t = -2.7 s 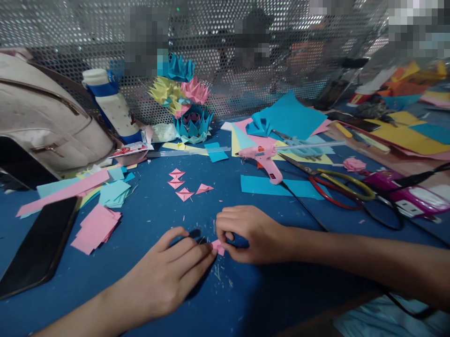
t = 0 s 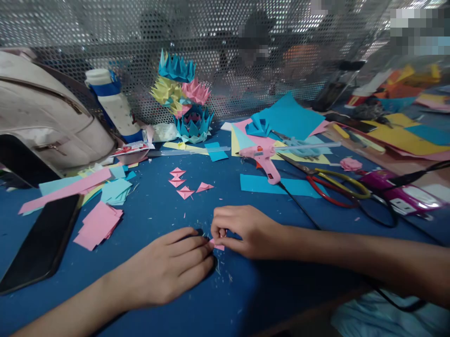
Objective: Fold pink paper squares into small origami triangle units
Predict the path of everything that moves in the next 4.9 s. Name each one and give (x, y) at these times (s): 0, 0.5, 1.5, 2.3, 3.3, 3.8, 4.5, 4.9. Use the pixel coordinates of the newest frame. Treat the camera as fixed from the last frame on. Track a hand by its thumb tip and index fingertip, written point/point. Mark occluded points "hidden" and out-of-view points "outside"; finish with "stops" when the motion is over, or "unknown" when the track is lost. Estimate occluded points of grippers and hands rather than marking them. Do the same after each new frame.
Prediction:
folded pink paper triangle: (217, 245) (217, 246) (218, 241) (219, 242) (218, 240) (219, 236) (224, 240) (219, 222)
left hand: (202, 271)/(217, 261) (201, 273)/(216, 261) (196, 275)/(214, 259) (197, 276)/(217, 261) (195, 265)/(219, 253) (196, 265)/(216, 254) (222, 238)/(217, 242) (224, 221)/(216, 219)
right hand: (216, 241)/(219, 241) (217, 242)/(219, 242) (224, 238)/(226, 238) (224, 234)/(226, 238) (223, 238)/(225, 242) (230, 241)/(229, 239) (225, 240)/(226, 236) (225, 214)/(226, 218)

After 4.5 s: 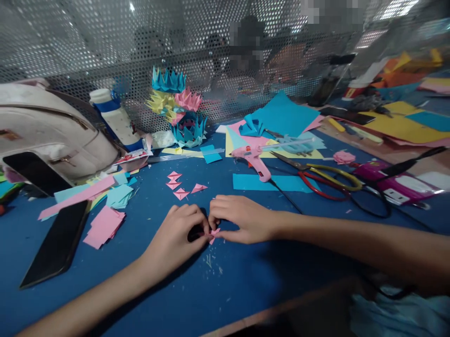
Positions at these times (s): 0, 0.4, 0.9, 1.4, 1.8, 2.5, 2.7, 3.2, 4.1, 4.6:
folded pink paper triangle: (214, 235) (207, 218) (213, 229) (214, 231) (209, 204) (208, 189) (207, 189) (206, 188) stops
left hand: (212, 233)/(207, 237) (211, 216)/(205, 215) (220, 223)/(210, 231) (217, 224)/(210, 233) (176, 192)/(179, 196) (162, 187)/(175, 182) (166, 193)/(181, 192) (175, 203)/(193, 199) (181, 219)/(195, 219) (117, 199)/(106, 199)
right hand: (214, 235)/(216, 231) (211, 210)/(214, 214) (212, 223)/(221, 229) (212, 221)/(222, 232) (216, 197)/(221, 211) (216, 188)/(221, 195) (215, 190)/(215, 196) (215, 193)/(210, 199) (215, 201)/(205, 199) (214, 198)/(209, 205)

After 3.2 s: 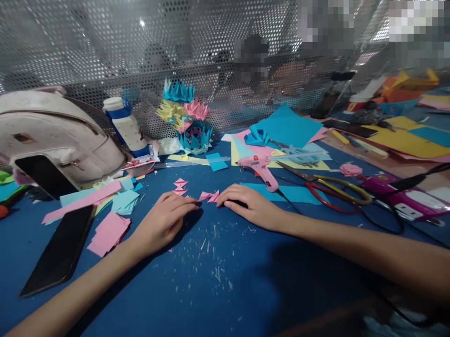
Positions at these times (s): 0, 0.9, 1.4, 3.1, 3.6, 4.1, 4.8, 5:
pink paper square: hidden hidden hidden hidden hidden hidden (120, 227) (136, 220)
left hand: (183, 212)/(201, 209) (190, 229)/(203, 229) (124, 205)/(112, 206) (123, 226)/(112, 224) (115, 227)/(111, 222) (107, 230)/(116, 220) (117, 219)/(115, 222) (136, 212)/(134, 211)

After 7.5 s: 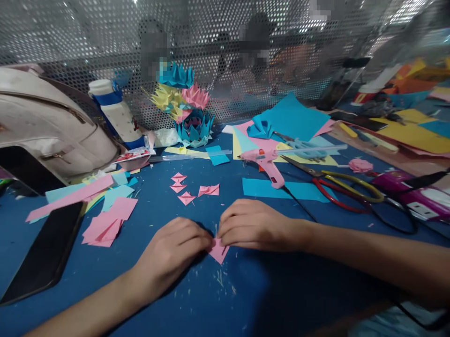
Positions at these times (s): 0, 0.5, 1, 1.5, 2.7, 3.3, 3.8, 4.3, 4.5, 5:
left hand: (205, 247)/(217, 245) (202, 254)/(217, 248) (205, 256)/(219, 250) (203, 254)/(217, 248) (201, 258)/(218, 251) (213, 290)/(223, 267) (211, 284)/(223, 266) (210, 290)/(223, 268) (212, 278)/(226, 262) (216, 244)/(211, 238)
right hand: (230, 245)/(221, 245) (227, 246)/(218, 248) (229, 245)/(222, 254) (233, 246)/(224, 256) (232, 250)/(223, 249) (228, 259)/(219, 246) (215, 261)/(202, 244) (237, 249)/(251, 248) (239, 244)/(258, 243) (220, 236)/(225, 235)

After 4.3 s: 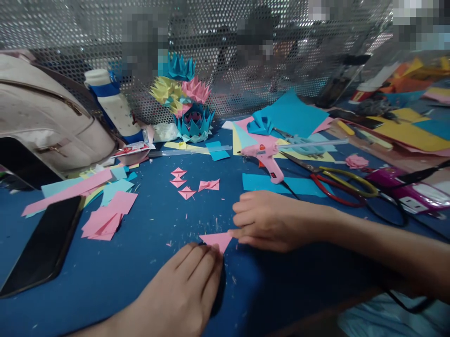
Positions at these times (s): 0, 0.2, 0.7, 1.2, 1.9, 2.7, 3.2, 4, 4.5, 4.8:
left hand: (213, 280)/(225, 260) (215, 269)/(227, 254) (217, 237)/(213, 231) (211, 225)/(211, 230) (211, 242)/(222, 242) (217, 247)/(225, 244) (216, 272)/(229, 252) (214, 279)/(228, 254) (218, 251)/(220, 238) (220, 241)/(215, 231)
right hand: (239, 242)/(252, 240) (241, 236)/(259, 235) (221, 229)/(226, 229) (221, 229)/(236, 232) (235, 235)/(224, 237) (234, 235)/(222, 237) (227, 232)/(220, 231) (221, 247)/(211, 235) (234, 239)/(232, 227) (224, 231)/(223, 228)

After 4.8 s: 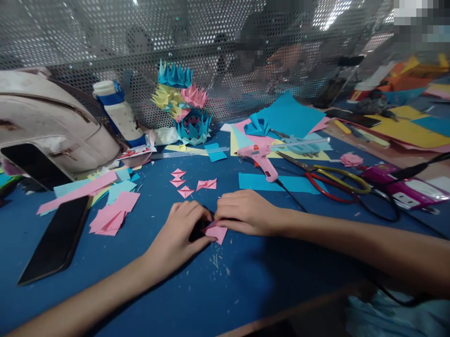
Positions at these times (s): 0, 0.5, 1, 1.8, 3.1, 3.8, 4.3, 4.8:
pink paper square: (217, 233) (212, 217) (212, 227) (215, 228) (216, 228) (216, 227) (211, 232) (215, 229)
left hand: (214, 234)/(210, 226) (206, 211)/(205, 219) (207, 217)/(210, 209) (203, 227)/(209, 227) (202, 237)/(211, 234) (205, 240)/(213, 236) (200, 236)/(212, 235) (197, 238)/(215, 235)
right hand: (217, 224)/(218, 223) (219, 218)/(227, 221) (219, 223)/(231, 228) (224, 223)/(214, 227) (224, 223)/(214, 227) (227, 225)/(240, 227) (214, 239)/(215, 230) (231, 222)/(234, 226)

